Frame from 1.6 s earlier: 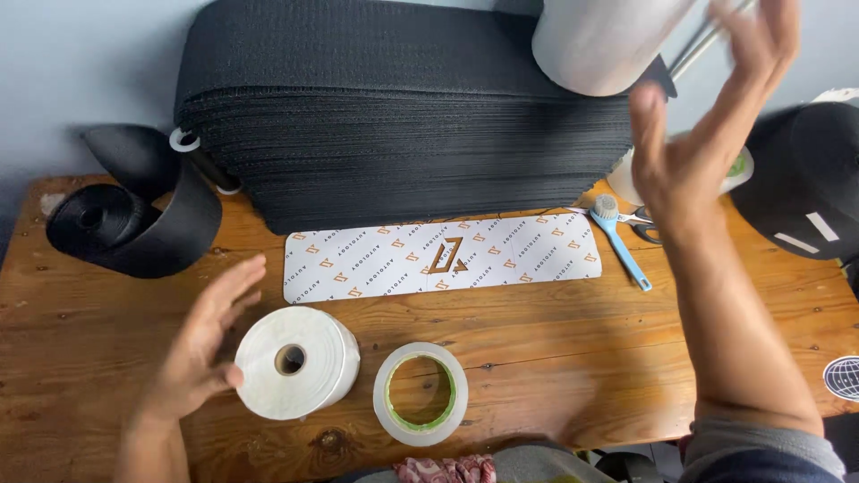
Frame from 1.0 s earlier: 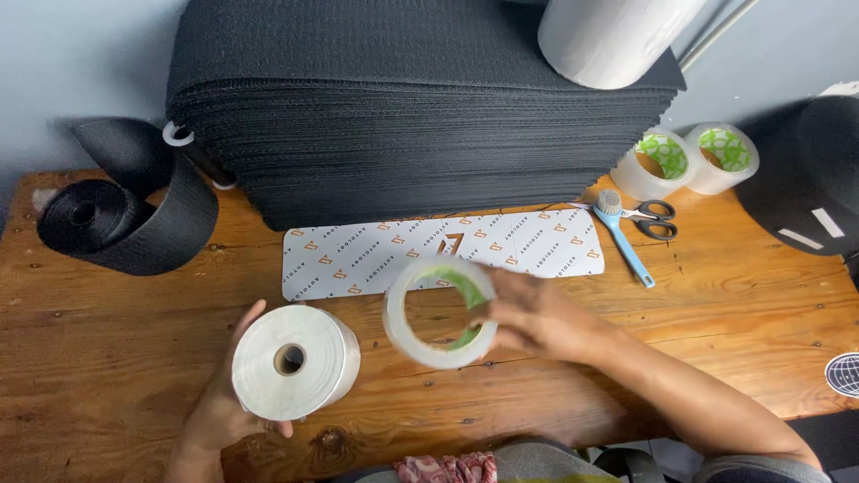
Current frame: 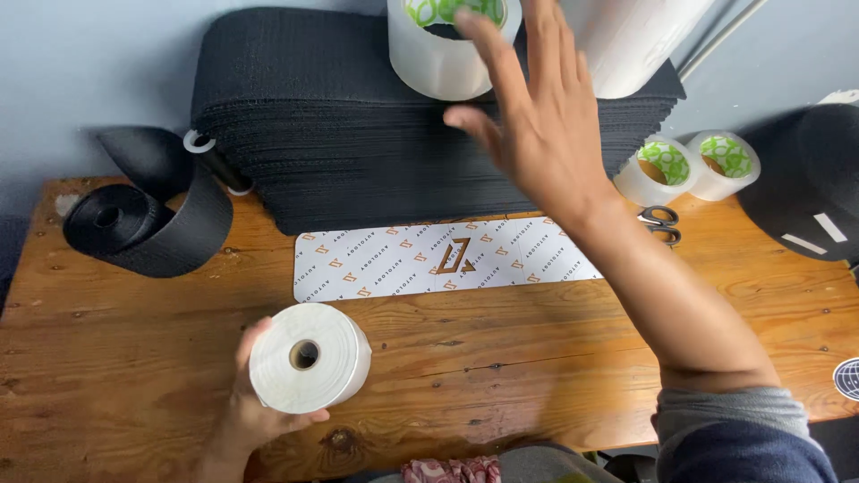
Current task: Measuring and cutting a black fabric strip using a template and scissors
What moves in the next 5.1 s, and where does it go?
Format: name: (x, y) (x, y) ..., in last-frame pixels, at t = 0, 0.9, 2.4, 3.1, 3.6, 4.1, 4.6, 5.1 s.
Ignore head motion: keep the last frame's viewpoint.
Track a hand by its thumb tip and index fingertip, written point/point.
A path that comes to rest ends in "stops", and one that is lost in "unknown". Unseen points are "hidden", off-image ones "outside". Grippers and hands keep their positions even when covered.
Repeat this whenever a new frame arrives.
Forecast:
white label roll: (310, 357) (143, 124) (295, 83) (295, 83) (295, 83) (295, 83) (295, 83) hidden
black fabric strip roll: (134, 221) (134, 221) (134, 221) (134, 221) (136, 230) (149, 307) (218, 303) (255, 292)
template with white printed side and black logo side: (452, 258) (452, 258) (452, 258) (452, 258) (452, 258) (452, 258) (452, 258) (466, 275)
left hand: (318, 420)/(260, 320) (187, 216)/(42, 112) (343, 144)/(365, 170) (229, 216)/(204, 185) (161, 269)/(171, 247) (250, 320)/(263, 278) (416, 351)/(461, 337) (449, 301)/(480, 290)
right hand: (437, 118)/(473, 28) (496, 285)/(486, 266) (574, 131)/(548, 156) (507, 264)/(496, 260) (511, 263)/(498, 260) (493, 285)/(489, 251) (488, 291)/(489, 229) (510, 260)/(518, 258)

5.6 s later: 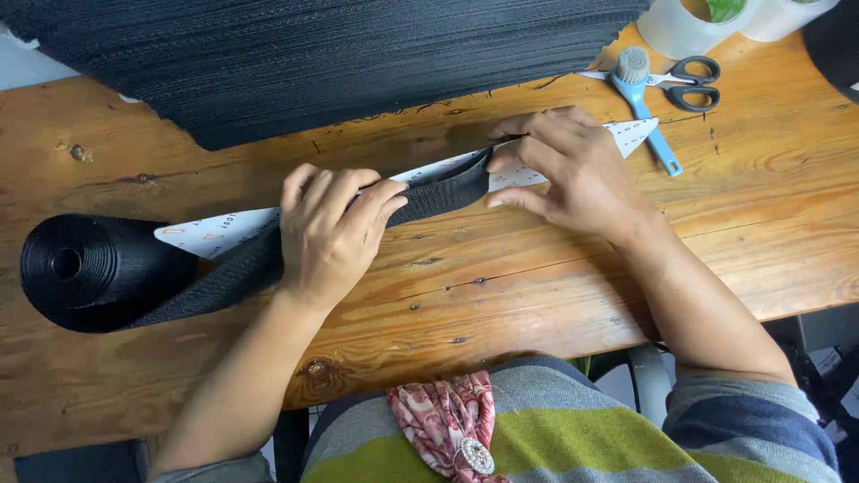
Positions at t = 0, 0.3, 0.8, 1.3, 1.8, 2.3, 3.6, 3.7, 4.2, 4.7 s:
black fabric strip roll: (101, 271) (101, 274) (107, 264) (106, 243) (89, 223) (74, 165) (47, 183) (44, 182) (52, 169) (52, 172)
template with white printed side and black logo side: (413, 177) (413, 182) (379, 157) (376, 136) (390, 108) (401, 118) hidden hidden (401, 118) (409, 114)
left hand: (402, 197)/(402, 185) (405, 197)/(395, 194) (345, 171)/(354, 173) (312, 187)/(299, 167) (276, 201)/(242, 184) (261, 184)/(229, 175) (210, 185)/(195, 180) (210, 186)/(194, 181) (193, 190)/(166, 191) (201, 196)/(183, 187)
right hand: (483, 206)/(494, 163) (470, 177)/(489, 152) (518, 118)/(541, 116) (543, 105)/(571, 73) (579, 80)/(587, 56) (631, 61)/(637, 51) (654, 51)/(660, 58) (652, 53)/(658, 58) (637, 71)/(651, 72) (653, 61)/(666, 66)

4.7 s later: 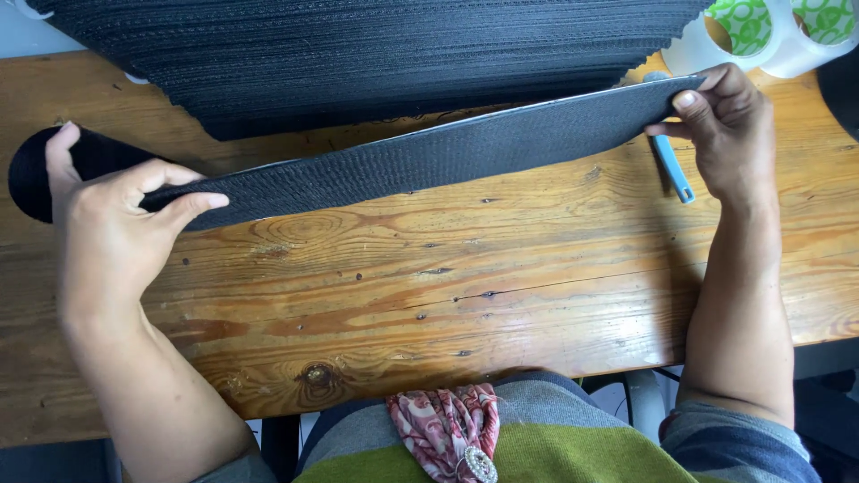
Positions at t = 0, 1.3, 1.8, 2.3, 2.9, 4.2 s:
black fabric strip roll: (67, 164) (68, 161) (68, 158) (69, 158) (70, 156) (87, 164)
template with white printed side and black logo side: (436, 126) (430, 130) (435, 133) (440, 130) (434, 128) (440, 172)
left hand: (211, 191)/(191, 180) (224, 179)/(202, 182) (217, 182)/(200, 184) (220, 174)/(201, 182) (217, 177)/(199, 185) (227, 214)/(212, 215)
right hand: (678, 93)/(690, 99) (683, 93)/(697, 94) (681, 95)/(698, 98) (684, 94)/(701, 97) (658, 111)/(665, 106) (661, 135)/(664, 133)

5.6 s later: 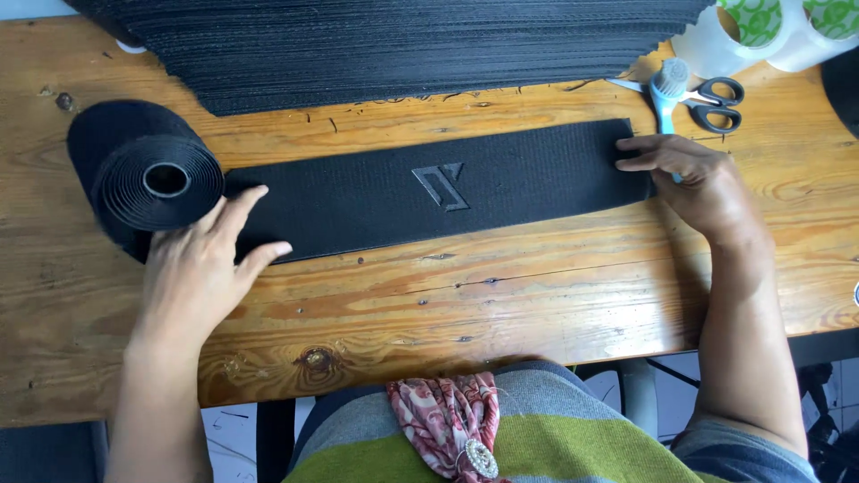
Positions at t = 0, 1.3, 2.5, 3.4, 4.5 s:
black fabric strip roll: (145, 172) (98, 221) (91, 209) (97, 201) (105, 213)
template with white printed side and black logo side: (436, 188) (432, 195) (420, 190) (408, 188) (461, 186)
left hand: (287, 251)/(258, 189) (256, 228)/(249, 199) (239, 219)/(233, 204) (225, 215)/(220, 203) (290, 217)/(280, 198)
right hand: (657, 172)/(620, 171) (627, 166)/(640, 141) (613, 163)/(618, 123) (601, 145)/(598, 137) (652, 137)/(675, 130)

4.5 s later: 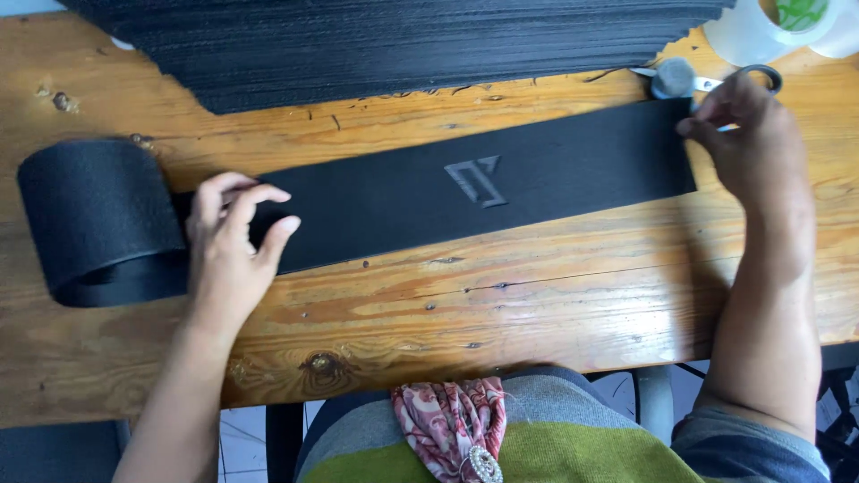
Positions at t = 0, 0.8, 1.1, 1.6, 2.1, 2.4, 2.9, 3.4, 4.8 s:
black fabric strip roll: (102, 219) (165, 221) (165, 221) (179, 215) (190, 213) (240, 197) (235, 195) (92, 217) (63, 210)
template with white printed side and black logo side: (472, 184) (532, 180) (530, 180) (526, 179) (528, 185) (566, 189) (573, 181) (454, 180) (427, 180)
left hand: (293, 219)/(282, 198) (347, 238)/(342, 207) (347, 236)/(342, 206) (345, 236)/(340, 207) (351, 238)/(350, 210) (389, 231)/(390, 206) (389, 229)/(393, 202) (275, 234)/(275, 205) (226, 234)/(236, 192)
right hand: (681, 128)/(707, 121) (741, 117)/(762, 108) (749, 117)/(754, 113) (548, 143)/(549, 114) (377, 254)/(356, 192) (419, 250)/(399, 184) (416, 250)/(402, 183) (433, 232)/(436, 153) (610, 161)/(623, 103)

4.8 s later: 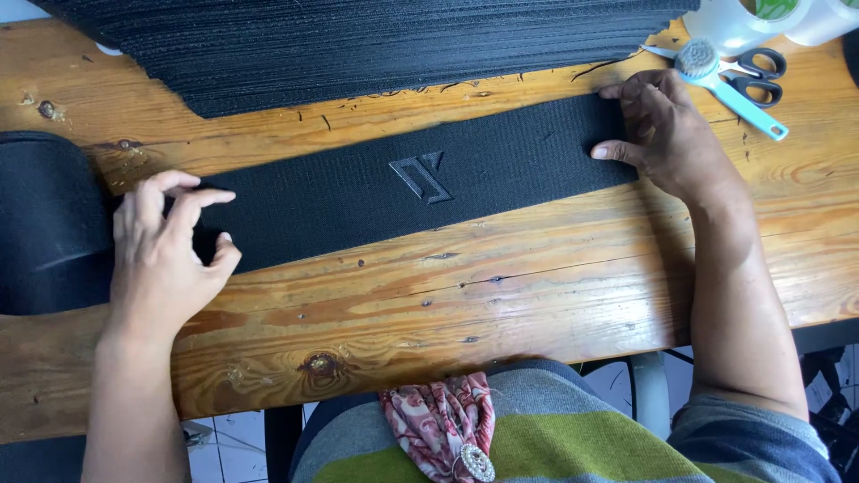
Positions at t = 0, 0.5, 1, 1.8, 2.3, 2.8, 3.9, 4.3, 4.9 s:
black fabric strip roll: (51, 221) (111, 202) (169, 186) stops
left hand: (218, 239)/(227, 197) (467, 221)/(491, 165) (482, 214)/(515, 174) stops
right hand: (596, 154)/(606, 96) (587, 157)/(596, 99) (627, 113)/(610, 98) (622, 171)/(608, 101) (621, 171)/(607, 99) (746, 49)/(756, 11) (569, 208)/(602, 130) (569, 210)/(597, 129) (785, 65)/(783, 9)

